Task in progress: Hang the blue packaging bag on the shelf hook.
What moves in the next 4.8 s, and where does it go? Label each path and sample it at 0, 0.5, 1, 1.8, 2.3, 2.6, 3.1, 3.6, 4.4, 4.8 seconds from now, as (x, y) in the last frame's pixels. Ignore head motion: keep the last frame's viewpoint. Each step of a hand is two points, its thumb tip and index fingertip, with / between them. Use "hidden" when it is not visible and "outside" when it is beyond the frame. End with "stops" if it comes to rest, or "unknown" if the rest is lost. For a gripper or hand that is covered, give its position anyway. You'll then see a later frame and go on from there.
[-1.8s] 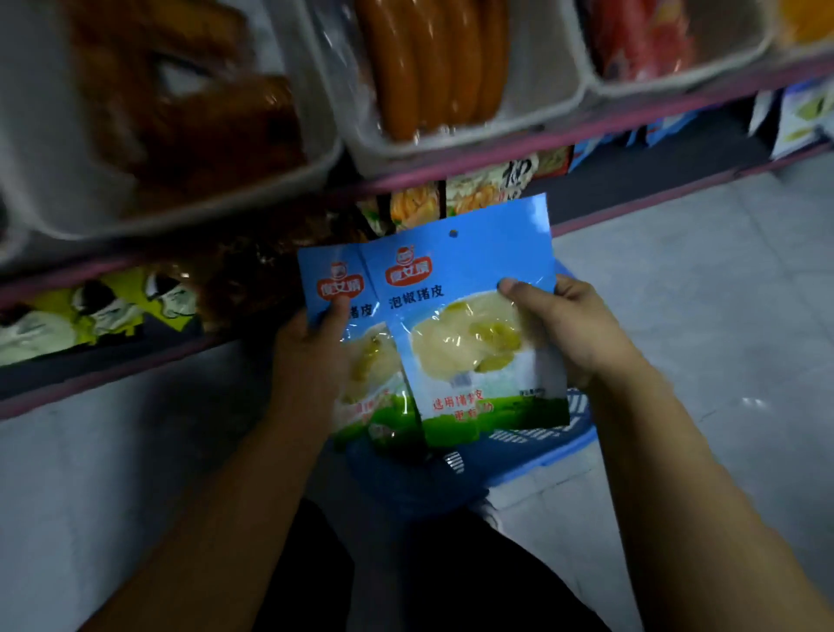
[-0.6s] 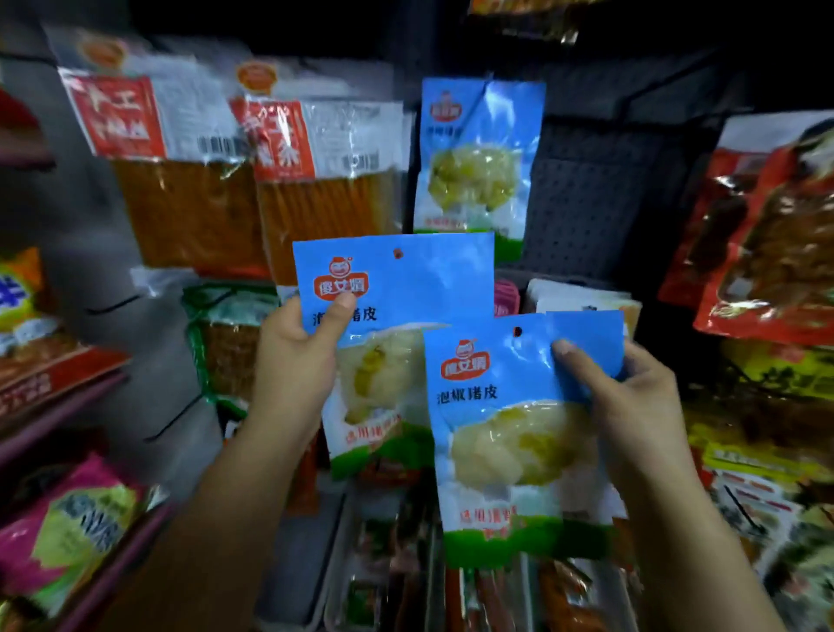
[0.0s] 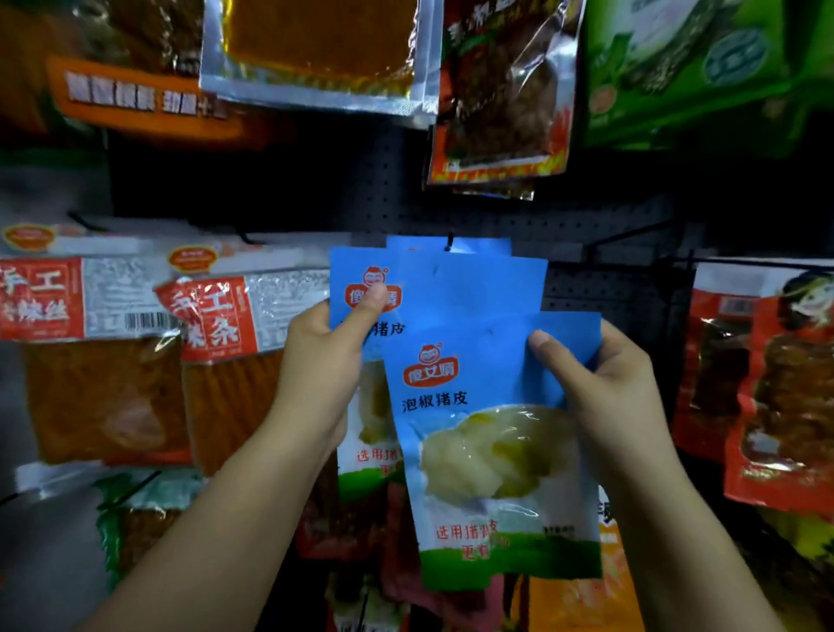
blue pork-skin snack bag: (384, 365) (399, 339) (396, 341) (407, 329) (449, 271) (461, 246) hidden hidden hidden hidden
blue pork-skin snack bag: (498, 450) (510, 410) (504, 411) (488, 371) (494, 388) (471, 377) (454, 346) (457, 336) (453, 326) (450, 326)
left hand: (385, 286)/(397, 296) (400, 235)/(416, 256) (403, 247)/(410, 265) (414, 273)/(406, 273) (397, 277)/(396, 252) (415, 284)/(416, 273) (405, 239)/(396, 227) (416, 277)/(390, 248) (441, 323)/(376, 263) (435, 367)/(391, 296)
right hand: (533, 333)/(527, 331) (537, 288)/(536, 286) (530, 296)/(529, 298) (508, 282)/(508, 286) (519, 294)/(517, 295) (508, 271)/(505, 271) (497, 226)/(488, 240) (488, 282)/(513, 263) (469, 333)/(501, 289) (450, 369)/(500, 317)

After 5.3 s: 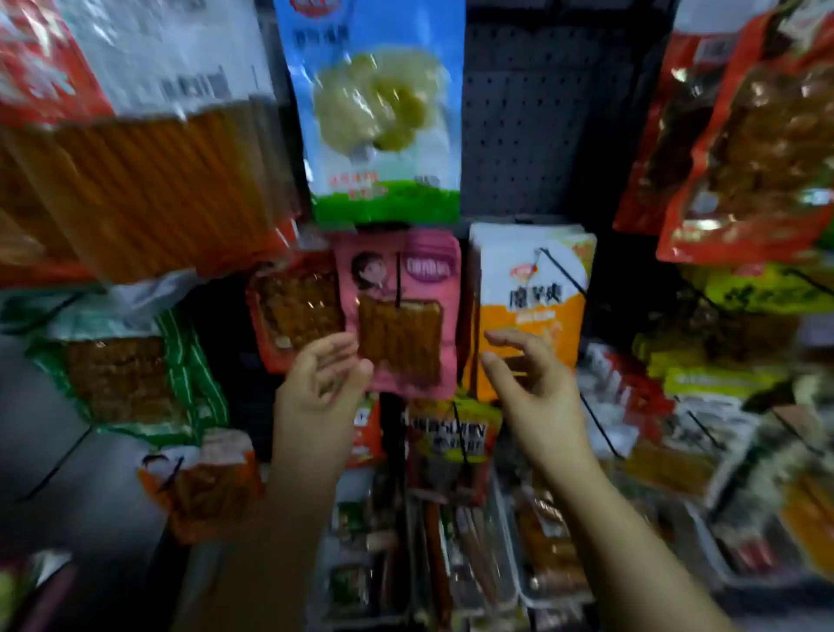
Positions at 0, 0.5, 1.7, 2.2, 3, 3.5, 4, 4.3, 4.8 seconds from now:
blue pork-skin snack bag: hidden outside outside outside outside outside outside (264, 408) (312, 76)
blue pork-skin snack bag: hidden hidden outside outside outside outside (526, 547) (514, 356) (503, 180)
left hand: (367, 361)/(358, 338) outside outside outside outside outside (268, 584)/(266, 574) (175, 340)/(160, 311) outside
right hand: (478, 356)/(479, 337) outside outside outside outside outside (558, 507)/(536, 481) (561, 281)/(554, 286) (554, 24)/(544, 66)

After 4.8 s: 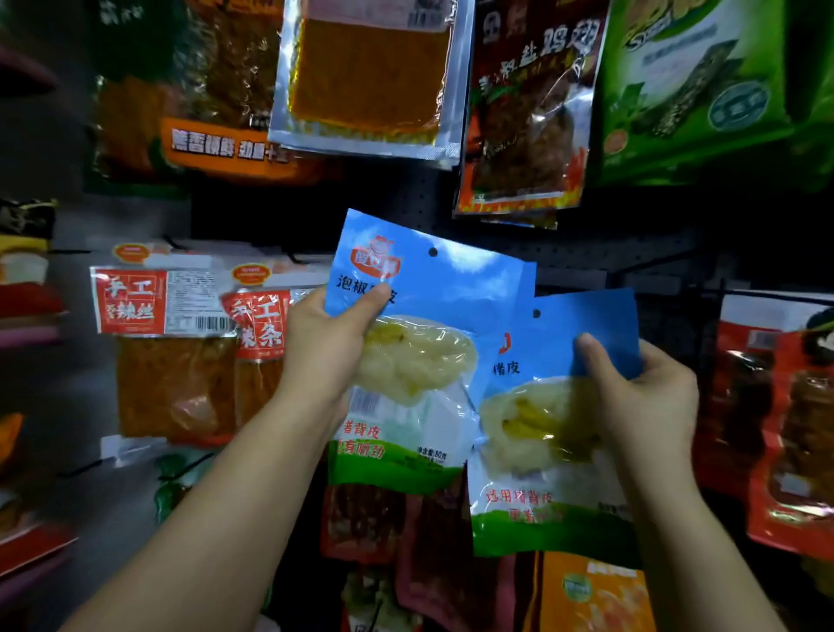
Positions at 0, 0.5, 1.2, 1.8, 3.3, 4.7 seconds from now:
blue pork-skin snack bag: (417, 354) (452, 355) (439, 362) (459, 349) hidden hidden
blue pork-skin snack bag: (554, 424) (579, 440) (581, 458) (552, 446) (458, 363) (466, 350)
left hand: (388, 284)/(383, 286) (425, 289)/(423, 293) (420, 299)/(416, 299) (444, 314)/(445, 314) (415, 252)/(421, 257) (451, 368)/(414, 311)
right hand: (588, 333)/(582, 356) (608, 347)/(603, 370) (614, 363)/(611, 393) (584, 357)/(582, 386) (509, 259)/(509, 298) (471, 372)/(515, 324)

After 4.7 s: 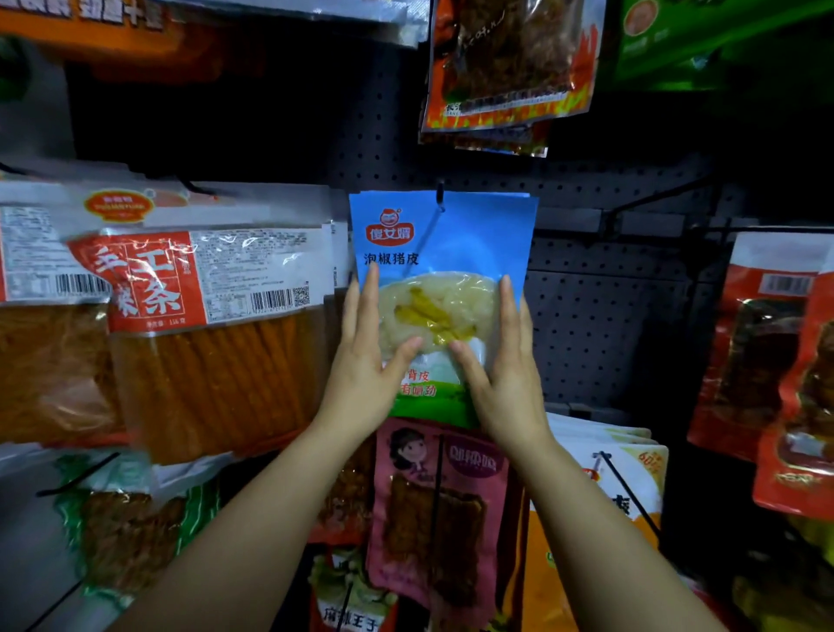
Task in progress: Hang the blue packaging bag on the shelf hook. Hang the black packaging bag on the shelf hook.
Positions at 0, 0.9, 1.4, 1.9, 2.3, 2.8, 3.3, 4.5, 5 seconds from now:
blue pork-skin snack bag: (440, 310) (428, 402) stops
left hand: (422, 333)/(372, 262) outside outside outside outside outside outside outside outside
right hand: (448, 338)/(503, 274) outside outside outside outside outside outside outside outside

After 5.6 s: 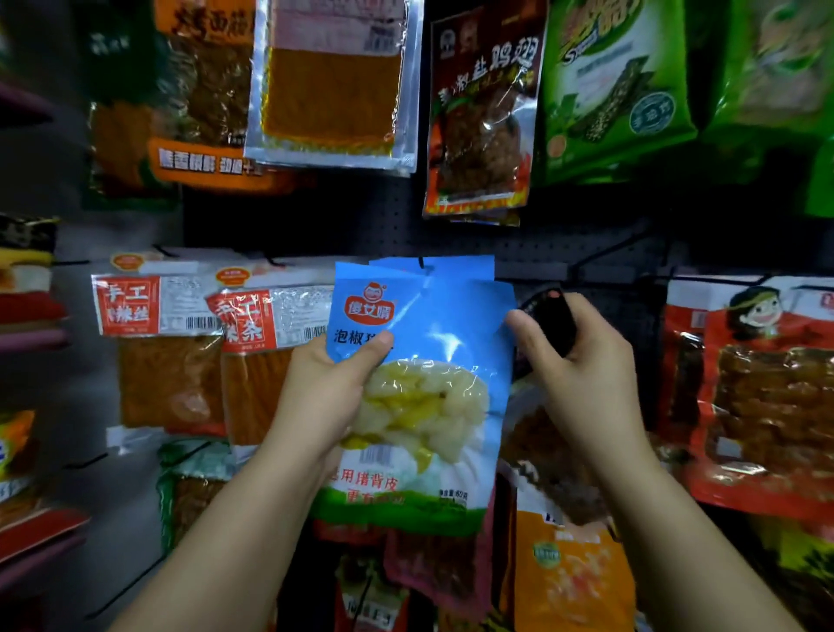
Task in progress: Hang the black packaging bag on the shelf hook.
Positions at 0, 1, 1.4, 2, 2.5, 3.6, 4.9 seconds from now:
blue pork-skin snack bag: (417, 397) (416, 366) (420, 357) (432, 350) stops
black and red spicy-strip bag: (554, 424) (518, 376) (510, 386) (516, 392) (543, 425) (641, 334) (601, 330)
left hand: (391, 337)/(392, 338) (380, 287)/(389, 295) (393, 288)/(396, 298) (439, 327)/(382, 277) (425, 351)/(425, 325) (630, 225)/(618, 208) (580, 314)/(540, 256)
right hand: (509, 311)/(525, 330) (476, 269)/(505, 302) (471, 283)/(488, 311) (481, 301)/(495, 329) (574, 340)/(562, 361) (718, 221)/(695, 242) (610, 317)/(648, 270)

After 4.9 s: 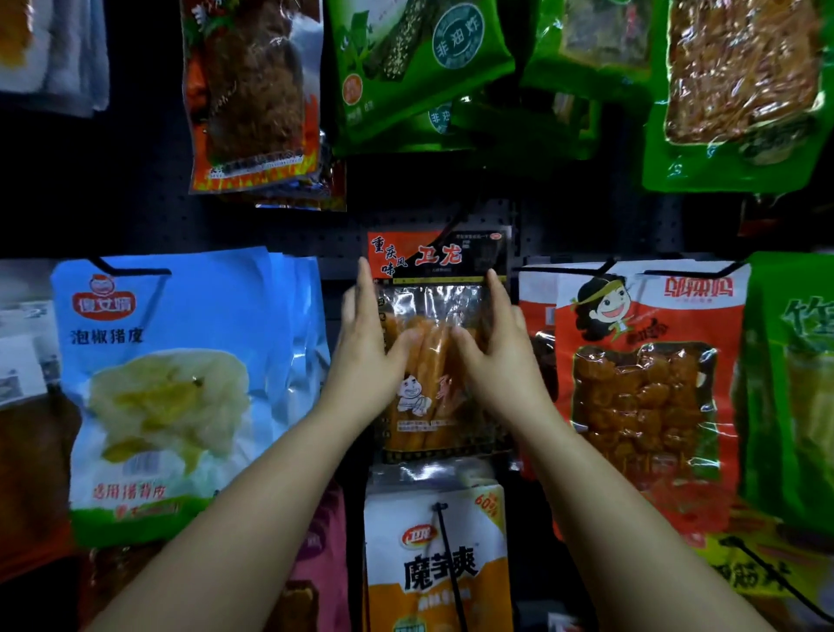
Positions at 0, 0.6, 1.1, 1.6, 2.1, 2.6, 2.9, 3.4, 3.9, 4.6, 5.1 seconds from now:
black and red spicy-strip bag: (438, 345) (423, 340) (420, 343) (425, 351) stops
left hand: (418, 324)/(357, 250) (400, 347)/(365, 282) (396, 376)/(374, 342) (380, 405)/(356, 378) (427, 596)/(432, 583) outside outside outside outside outside outside
right hand: (453, 325)/(492, 262) (426, 352)/(477, 291) (438, 370)/(457, 355) (451, 400)/(493, 384) outside/(528, 614) unknown

